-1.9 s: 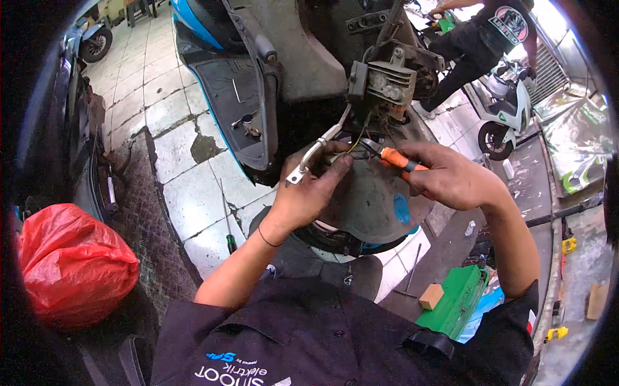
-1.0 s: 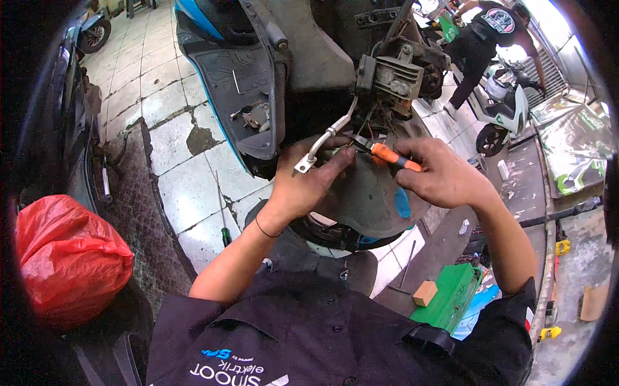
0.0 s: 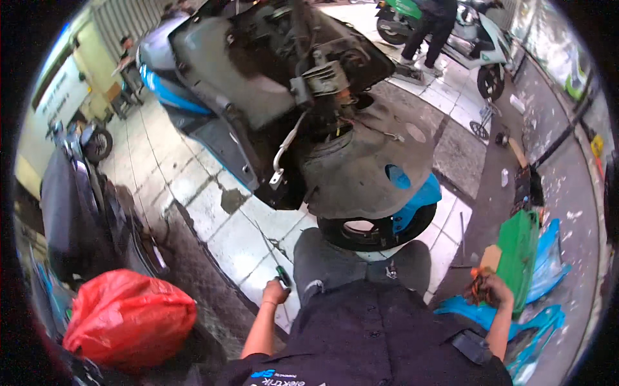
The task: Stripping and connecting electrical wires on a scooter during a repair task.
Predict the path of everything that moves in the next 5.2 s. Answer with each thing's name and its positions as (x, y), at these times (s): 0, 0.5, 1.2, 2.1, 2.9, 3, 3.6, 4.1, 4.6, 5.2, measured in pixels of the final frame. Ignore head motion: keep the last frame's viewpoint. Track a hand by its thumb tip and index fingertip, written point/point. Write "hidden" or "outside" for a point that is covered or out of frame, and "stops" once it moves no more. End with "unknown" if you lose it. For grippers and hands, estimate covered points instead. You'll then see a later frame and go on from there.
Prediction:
orange-handled cutting pliers: (477, 281) (471, 270) (462, 256) (372, 135) (373, 131) (373, 132) (509, 210) (383, 161) (371, 148) (369, 145)
scooter harness wires: (340, 127) (340, 127) (340, 120) (354, 110) (355, 107) (353, 108) (335, 119) (358, 120) (353, 120) (350, 120)
left hand: (289, 287)/(279, 278) (324, 144)/(322, 129) (344, 125)/(340, 121) (356, 109)/(353, 113) (360, 115)/(356, 114) (355, 116)/(351, 114) (336, 125)/(332, 125) (355, 119)/(355, 120) (352, 121)/(351, 127) (351, 125)/(349, 129)
right hand: (482, 285)/(473, 277) (414, 312)/(410, 311) (470, 260)/(463, 248) (364, 167)/(380, 135) (371, 148)/(373, 155) (370, 149)/(370, 155) (515, 212)/(505, 199) (371, 203)/(384, 162) (367, 180)/(375, 157) (368, 162)/(370, 166)

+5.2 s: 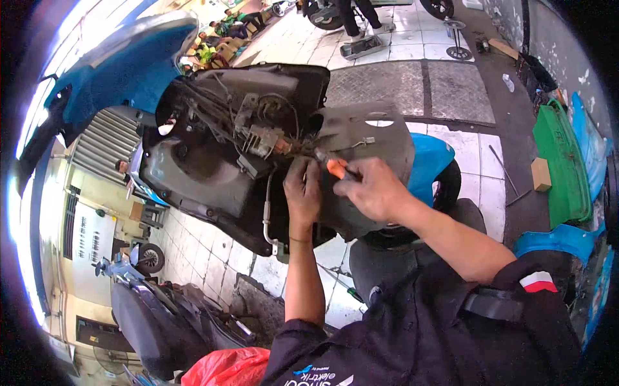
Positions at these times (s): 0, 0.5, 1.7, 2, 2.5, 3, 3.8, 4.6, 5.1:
orange-handled cutting pliers: (337, 168) (370, 173) (355, 166) (385, 169) (489, 193) (473, 213) (481, 178) (350, 156) (353, 152)
scooter harness wires: (311, 154) (327, 161) (323, 153) (325, 155) (319, 153) (319, 151) (320, 156) (320, 148) (323, 147)
hose with bent metal end fitting: (266, 215) (320, 186) (258, 221) stops
left hand: (313, 159)/(317, 162) (331, 167)/(328, 162) (323, 157)/(322, 152) (323, 159)/(322, 154) (317, 159)/(316, 153) (318, 158)/(314, 149) (315, 162)/(310, 150) (318, 158)/(315, 147) (321, 154)/(319, 142)
right hand: (343, 185)/(352, 184) (375, 190)/(387, 183) (366, 185)/(371, 175) (398, 193)/(390, 177) (492, 205)/(484, 200) (474, 220)/(471, 217) (482, 196)/(475, 182) (361, 172)/(367, 161) (360, 168)/(374, 164)

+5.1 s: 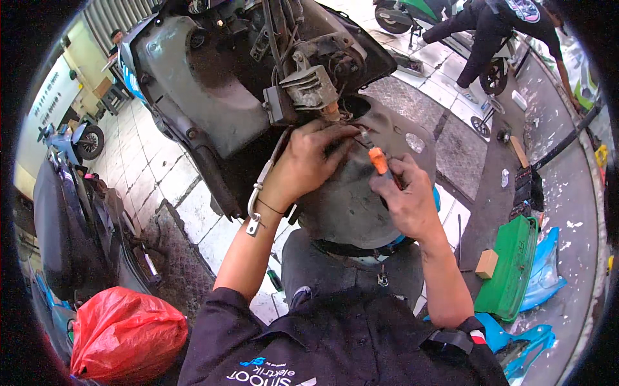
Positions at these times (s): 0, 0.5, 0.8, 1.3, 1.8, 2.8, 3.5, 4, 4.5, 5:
orange-handled cutting pliers: (378, 160) (473, 205) (381, 176) (378, 166) (374, 163) (360, 159) (569, 279) (449, 211) (445, 282) hidden
scooter harness wires: (354, 135) (353, 139) (351, 137) (350, 135) (351, 138) (344, 132) (360, 147) (365, 145) (358, 126) hidden
hose with bent metal end fitting: (259, 183) (259, 183) (259, 183) (259, 183) (259, 183) (259, 183) (310, 174) (293, 190) (262, 185) (262, 185)
left hand: (347, 141)/(353, 128) (344, 143)/(347, 131) (343, 141)/(343, 132) (343, 142)/(344, 132) (346, 143)/(347, 134) (340, 141)/(339, 133) (349, 144)/(355, 138) (358, 149)/(360, 140) (351, 131)/(353, 121) unknown
right hand: (377, 179)/(388, 183) (461, 220)/(466, 197) (385, 202)/(385, 181) (380, 188)/(382, 173) (373, 177)/(388, 180) (364, 176)/(373, 168) (569, 270)/(566, 264) (442, 220)/(449, 218) (443, 279)/(441, 291) (400, 308)/(401, 310)

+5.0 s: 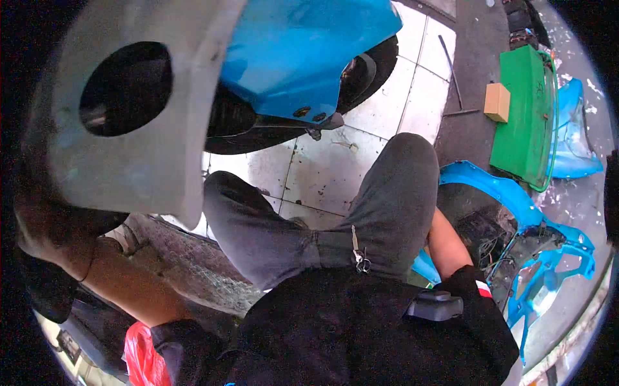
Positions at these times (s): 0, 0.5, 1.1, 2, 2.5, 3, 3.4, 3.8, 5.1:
white connector with short colored wires: hidden hidden (546, 134) (115, 18) hidden hidden hidden hidden (92, 26)
right hand: (402, 170)/(404, 170) (380, 129)/(383, 126) (565, 135)/(561, 122) unknown

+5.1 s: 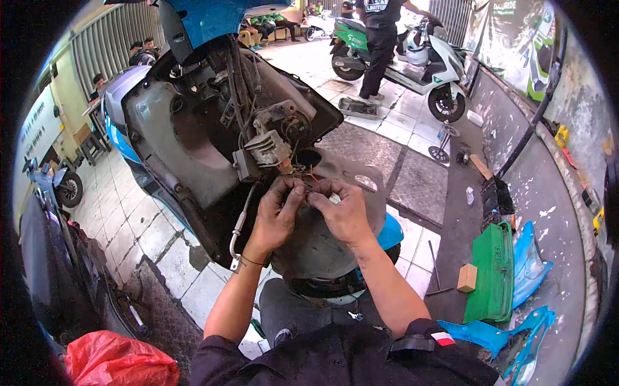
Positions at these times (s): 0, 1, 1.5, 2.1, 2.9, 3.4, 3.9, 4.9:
left hand: (301, 187)/(303, 186) (303, 188)/(303, 187) (303, 191)/(302, 192) (302, 188)/(301, 190) (305, 192)/(303, 188) (301, 189)/(302, 190) (301, 197)/(301, 193) (304, 194)/(291, 182)

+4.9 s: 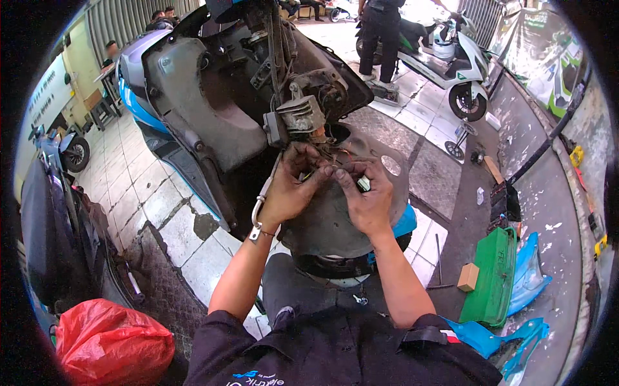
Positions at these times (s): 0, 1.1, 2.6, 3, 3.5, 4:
white connector with short colored wires: (364, 182) (364, 181) (349, 183) (349, 178) (347, 171) (342, 174)
left hand: (328, 167)/(316, 154) (330, 165)/(327, 155) (320, 156)/(325, 154) (322, 157)/(326, 150) (325, 159)/(325, 153) (319, 162)/(319, 156)
right hand: (339, 171)/(346, 164) (343, 168)/(348, 161) (336, 168)/(333, 160) (336, 163)/(333, 156) (334, 169)/(335, 158) (327, 163)/(336, 150)

